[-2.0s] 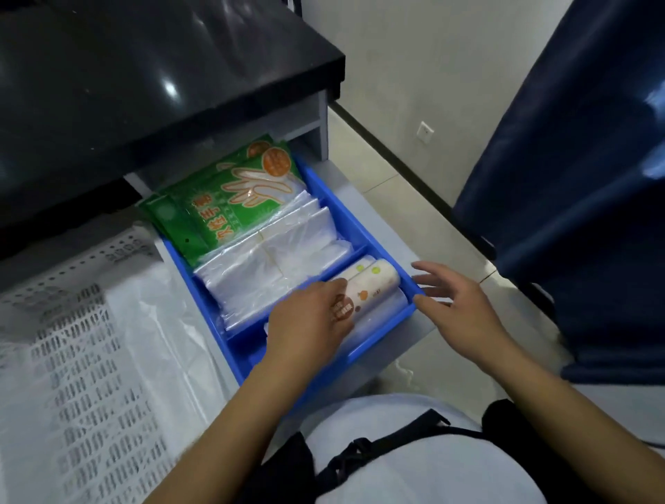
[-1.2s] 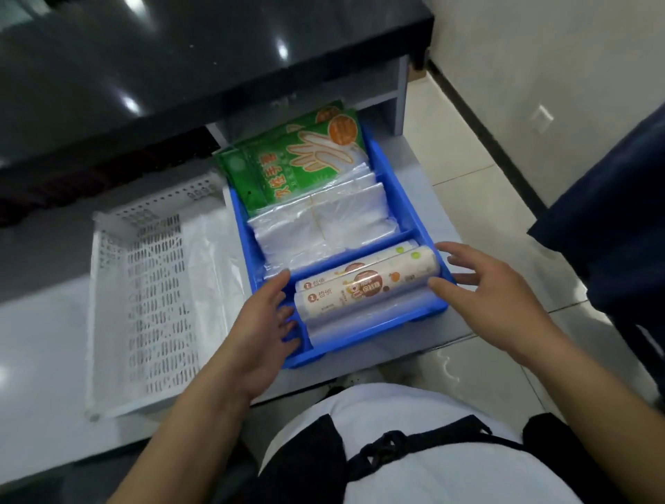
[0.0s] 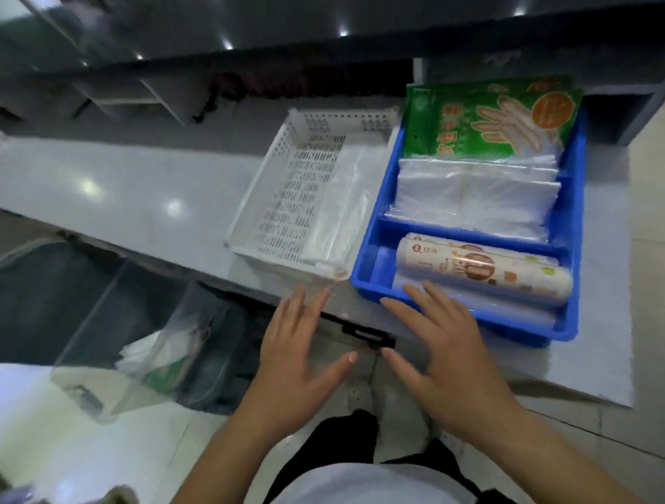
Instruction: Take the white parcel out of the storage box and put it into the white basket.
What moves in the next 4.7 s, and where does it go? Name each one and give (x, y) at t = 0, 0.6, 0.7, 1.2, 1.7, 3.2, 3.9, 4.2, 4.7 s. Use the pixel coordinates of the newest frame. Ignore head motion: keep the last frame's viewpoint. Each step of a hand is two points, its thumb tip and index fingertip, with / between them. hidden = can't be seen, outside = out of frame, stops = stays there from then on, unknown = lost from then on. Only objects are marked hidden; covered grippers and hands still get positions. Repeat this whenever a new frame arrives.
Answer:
white banded parcel of plastic bags: hidden (156, 356) (156, 356) (156, 356) (156, 356) (142, 362) (94, 368) (86, 371) (21, 370)
white banded parcel of plastic bags: hidden (162, 336) (162, 336) (162, 336) (162, 336) (162, 336) (158, 342) (161, 342) (107, 318)
left hand: (353, 353)/(321, 285) (138, 409)/(121, 372) (112, 421)/(99, 391) (69, 407)/(52, 393) (92, 348)/(79, 344) (136, 362)/(141, 367) (92, 369)/(91, 370) (86, 372)/(82, 370) (16, 373)/(20, 369)
right hand: (378, 352)/(378, 299) (169, 411)/(174, 371) (135, 417)/(144, 377) (99, 353)/(110, 330) (119, 345)/(129, 337) (165, 342)/(161, 341) (158, 340)/(161, 328) (159, 335)/(163, 330) (115, 311)/(116, 314)

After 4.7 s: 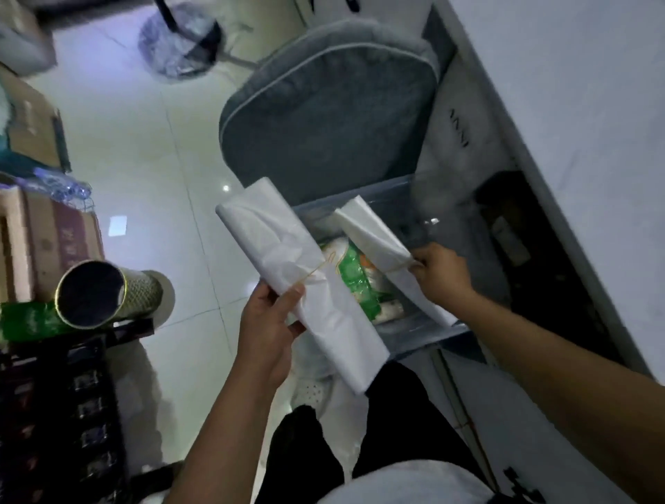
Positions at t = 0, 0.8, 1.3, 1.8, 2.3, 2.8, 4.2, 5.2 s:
white banded parcel of plastic bags: (306, 283) outside outside outside outside outside outside hidden
white banded parcel of plastic bags: (395, 260) outside outside outside outside outside hidden hidden
left hand: (301, 286)/(297, 268) outside outside outside outside outside outside (413, 342)/(399, 288)
right hand: (418, 270)/(415, 274) outside outside outside outside outside outside (571, 441)/(591, 380)

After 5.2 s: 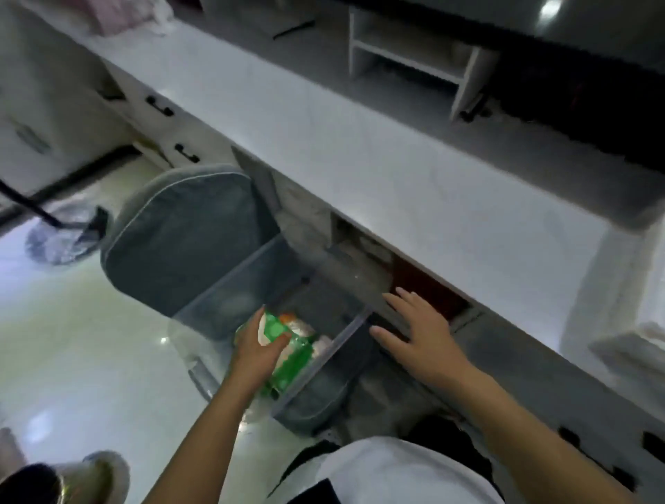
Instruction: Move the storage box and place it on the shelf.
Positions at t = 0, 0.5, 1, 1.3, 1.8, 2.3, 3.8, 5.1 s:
clear plastic storage box: (279, 333) (279, 333) (278, 312) (258, 338) (236, 359) (285, 407) outside outside
left hand: (289, 332)/(268, 304) (220, 389)/(186, 400) (214, 387)/(200, 368) (180, 420)/(164, 403) (148, 448)/(127, 430) (176, 404)/(182, 402) outside outside
right hand: (372, 324)/(380, 289) (335, 320)/(344, 298) (342, 316)/(346, 295) (329, 280)/(347, 261) (300, 300)/(305, 298) (394, 369)/(395, 392) unknown

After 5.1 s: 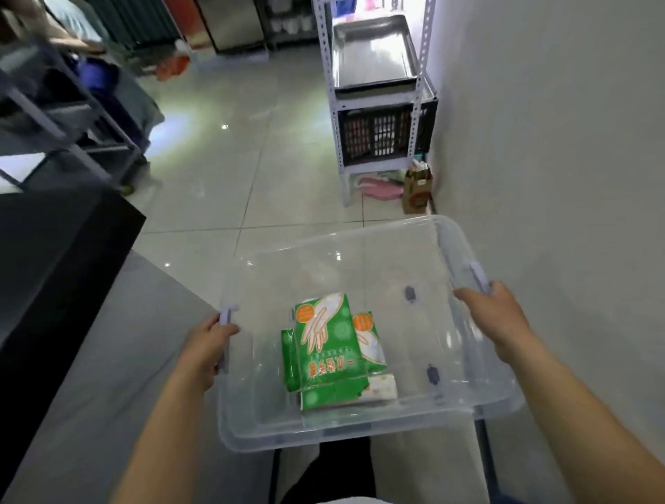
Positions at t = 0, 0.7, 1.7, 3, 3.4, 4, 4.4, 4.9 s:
clear plastic storage box: (364, 333) (307, 150) (235, 43) (285, 75) (299, 99) (304, 118) stops
clear plastic box lid: hidden hidden hidden (352, 90) (352, 90) (352, 90) (351, 91) (321, 76)
left hand: (240, 325)/(244, 313) (230, 150)/(230, 152) (188, 35)/(189, 41) (286, 54)/(291, 56) (303, 80)/(307, 83) (324, 85)/(328, 85) (336, 87)/(340, 87) (313, 70)/(313, 67)
right hand: (454, 285)/(466, 279) (359, 100)/(366, 111) (276, 15)/(276, 17) (284, 82)/(289, 88) (303, 103)/(301, 110) (314, 131)/(318, 135) (306, 117)/(311, 118) (311, 104)/(316, 109)

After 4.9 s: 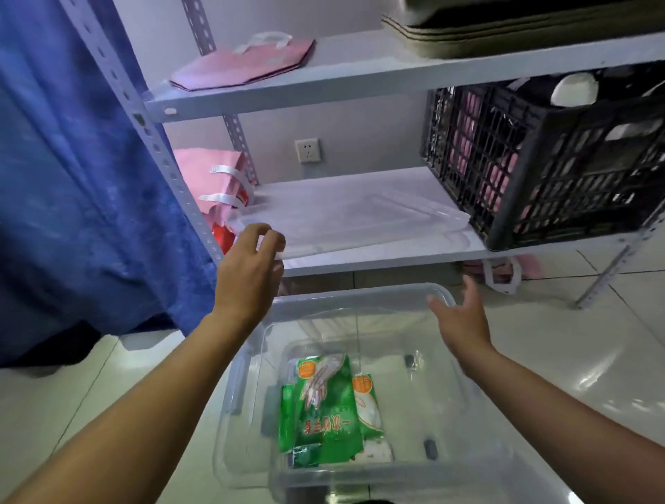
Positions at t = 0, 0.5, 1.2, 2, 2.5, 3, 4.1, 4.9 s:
clear plastic box lid: (348, 223) (340, 217) (332, 361) (338, 373) (357, 380) (358, 381) (357, 379) (352, 382)
left hand: (276, 262)/(276, 249) (182, 144)/(160, 88) (229, 284)/(230, 256) (221, 389)/(226, 357) (250, 385)/(247, 362) (247, 383)/(235, 367) (246, 382)/(241, 371) (241, 384)/(239, 370)
right hand: (431, 293)/(466, 273) (492, 250)/(506, 243) (442, 351)/(462, 332) (447, 356)/(462, 333) (474, 380)/(475, 363) (471, 368)/(476, 362) (471, 369)/(482, 365) (469, 368)/(477, 362)

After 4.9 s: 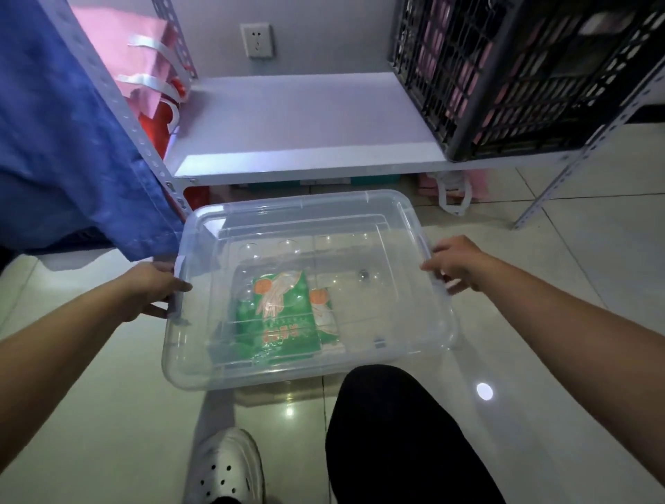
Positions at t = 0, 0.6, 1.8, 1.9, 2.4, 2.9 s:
clear plastic storage box: (310, 299) (315, 297) (323, 118) (323, 117) (317, 119) (306, 87)
clear plastic box lid: (309, 286) (311, 283) (325, 20) (325, 23) (317, 28) outside
left hand: (189, 289)/(187, 277) (185, 354)/(194, 331) (136, 114)/(133, 88) (155, 129)/(137, 86) (170, 135)/(153, 106) (180, 55)/(168, 19)
right hand: (421, 268)/(428, 264) (432, 324)/(430, 308) (471, 98)/(481, 70) (461, 104)/(492, 75) (430, 130)/(442, 96) (405, 54)/(418, 21)

